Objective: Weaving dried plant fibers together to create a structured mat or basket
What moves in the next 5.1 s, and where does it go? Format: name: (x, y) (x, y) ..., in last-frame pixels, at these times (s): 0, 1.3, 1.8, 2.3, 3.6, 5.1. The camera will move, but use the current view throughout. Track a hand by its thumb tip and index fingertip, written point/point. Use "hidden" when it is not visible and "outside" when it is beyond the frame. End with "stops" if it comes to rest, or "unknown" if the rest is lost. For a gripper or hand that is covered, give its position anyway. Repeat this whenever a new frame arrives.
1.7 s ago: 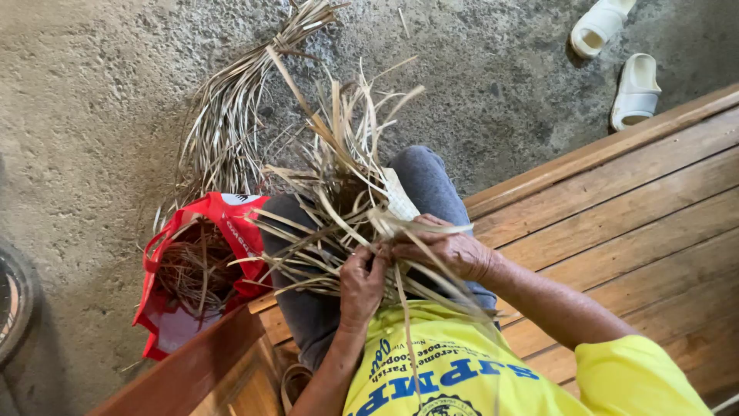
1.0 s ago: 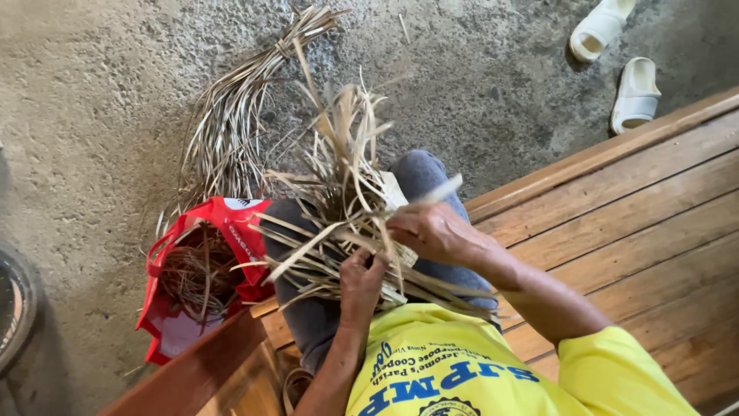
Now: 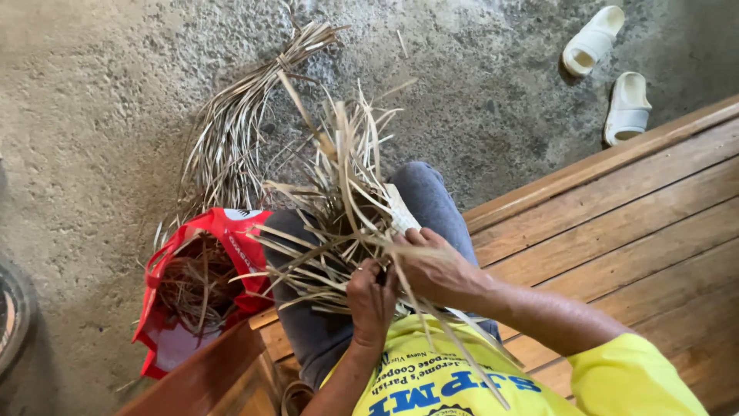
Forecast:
left hand: (395, 261)/(387, 267) (385, 273)/(379, 278) (372, 277)/(375, 275) (354, 275)/(359, 273) (375, 279)/(381, 274) (375, 273)/(377, 270)
right hand: (405, 272)/(406, 267) (386, 265)/(377, 258) (392, 276)/(373, 266) (380, 276)/(371, 268) (419, 307)/(383, 284) (377, 261)/(376, 258)

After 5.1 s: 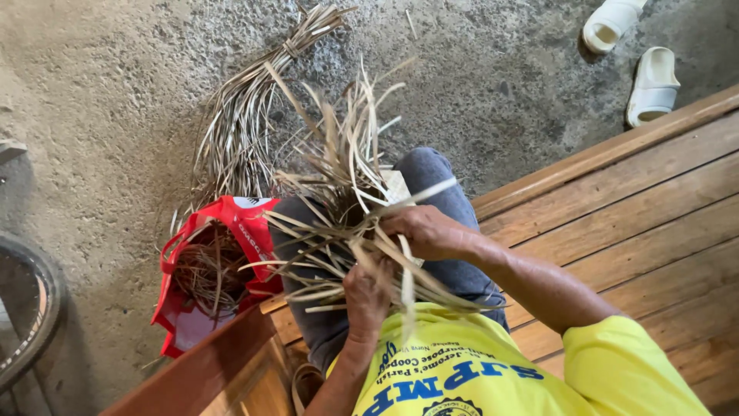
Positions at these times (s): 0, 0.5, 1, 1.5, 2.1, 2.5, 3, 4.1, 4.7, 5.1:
left hand: (381, 261)/(383, 259) (389, 246)/(396, 256) (384, 252)/(388, 257) (387, 251)/(392, 243) (395, 245)/(394, 253) (400, 242)/(398, 251) (407, 247)/(393, 248) (379, 259)/(379, 266) (380, 260)/(381, 250) (384, 262)/(383, 259)
right hand: (381, 250)/(381, 246) (408, 277)/(398, 268) (386, 250)/(381, 242) (397, 237)/(402, 241) (415, 262)/(407, 266) (408, 245)/(408, 242) (417, 245)/(414, 234) (407, 255)/(386, 239) (383, 256)/(373, 253) (387, 256)/(369, 251)

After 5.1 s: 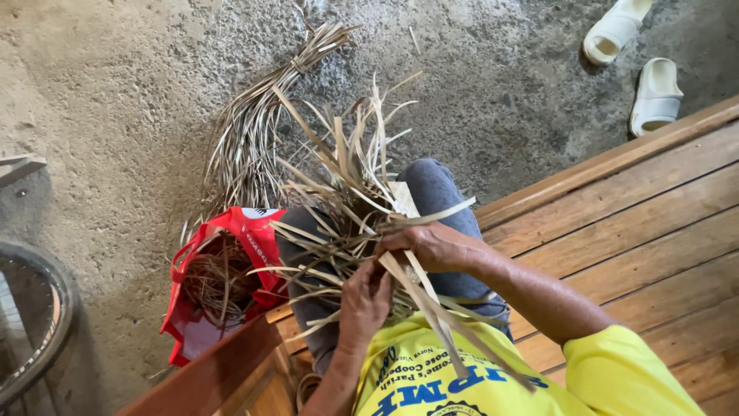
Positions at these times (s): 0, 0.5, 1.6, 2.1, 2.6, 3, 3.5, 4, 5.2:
left hand: (390, 270)/(389, 267) (392, 267)/(394, 267) (389, 254)/(393, 256) (383, 253)/(391, 252) (383, 250)/(392, 244) (392, 248)/(397, 244) (387, 245)/(392, 242) (399, 248)/(403, 249) (404, 248)/(388, 242)
right hand: (393, 264)/(375, 260) (415, 293)/(395, 276) (387, 260)/(384, 251) (411, 277)/(399, 265) (397, 255)/(388, 245) (392, 242)/(404, 239) (404, 254)/(396, 251) (427, 265)/(422, 263) (412, 222)/(413, 218)

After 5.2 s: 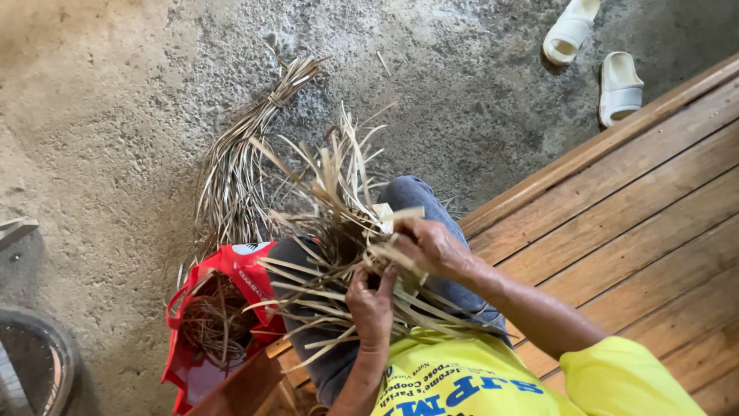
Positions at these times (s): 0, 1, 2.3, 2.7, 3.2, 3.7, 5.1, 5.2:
left hand: (392, 267)/(377, 263) (387, 262)/(383, 267) (390, 277)/(390, 281) (384, 273)/(386, 270) (387, 283)/(384, 282) (381, 281)/(384, 280) (377, 301)/(369, 317) (376, 304)/(370, 317)
right hand: (396, 241)/(396, 237) (423, 249)/(404, 249) outside/(356, 414) (399, 272)/(403, 236) (388, 296)/(402, 232) (380, 285)/(371, 232) (377, 269)/(375, 257) (376, 269)/(375, 258)

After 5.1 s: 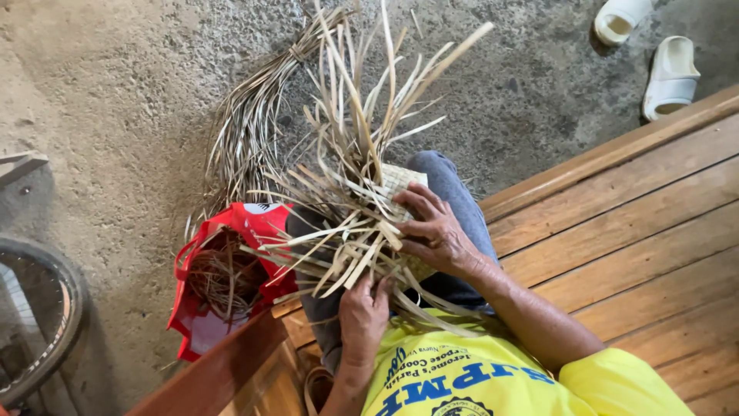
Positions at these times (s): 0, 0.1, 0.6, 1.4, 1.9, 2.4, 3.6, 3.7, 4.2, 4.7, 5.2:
left hand: (388, 278)/(378, 293) (387, 281)/(379, 293) (390, 289)/(391, 283) (398, 283)/(397, 265) (393, 271)/(394, 261) (397, 270)/(394, 265) (396, 269)/(399, 265) (393, 268)/(398, 265) (393, 267)/(396, 262) (393, 268)/(400, 268) (391, 257)/(399, 263)
right hand: (396, 247)/(394, 234) (394, 246)/(393, 234) (397, 248)/(395, 234) (405, 292)/(398, 286) (392, 275)/(384, 261) (380, 280)/(394, 279) (421, 289)/(402, 280) (413, 281)/(397, 273) (391, 262)/(391, 259) (406, 273)/(399, 273) (411, 273)/(397, 266)

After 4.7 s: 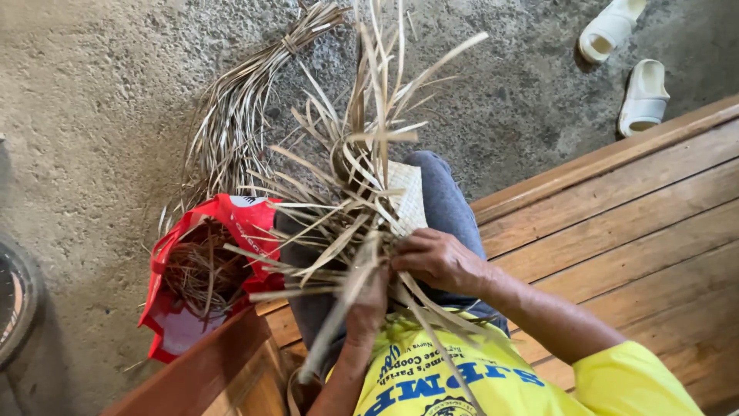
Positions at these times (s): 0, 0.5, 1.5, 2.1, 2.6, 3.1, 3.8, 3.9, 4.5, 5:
left hand: (386, 265)/(393, 265) (383, 254)/(391, 261) (383, 256)/(388, 254) (400, 251)/(400, 257) (402, 250)/(401, 250) (382, 248)/(381, 235) (387, 245)/(389, 249) (383, 245)/(387, 250) (389, 262)/(384, 260) (378, 262)/(384, 265)
right hand: (402, 270)/(394, 269) (409, 269)/(393, 262) (388, 250)/(389, 249) (421, 294)/(421, 289) (411, 266)/(403, 257) (402, 259)/(396, 245) (404, 282)/(391, 279) (397, 256)/(391, 249) (391, 250)/(387, 247) (406, 263)/(392, 256)

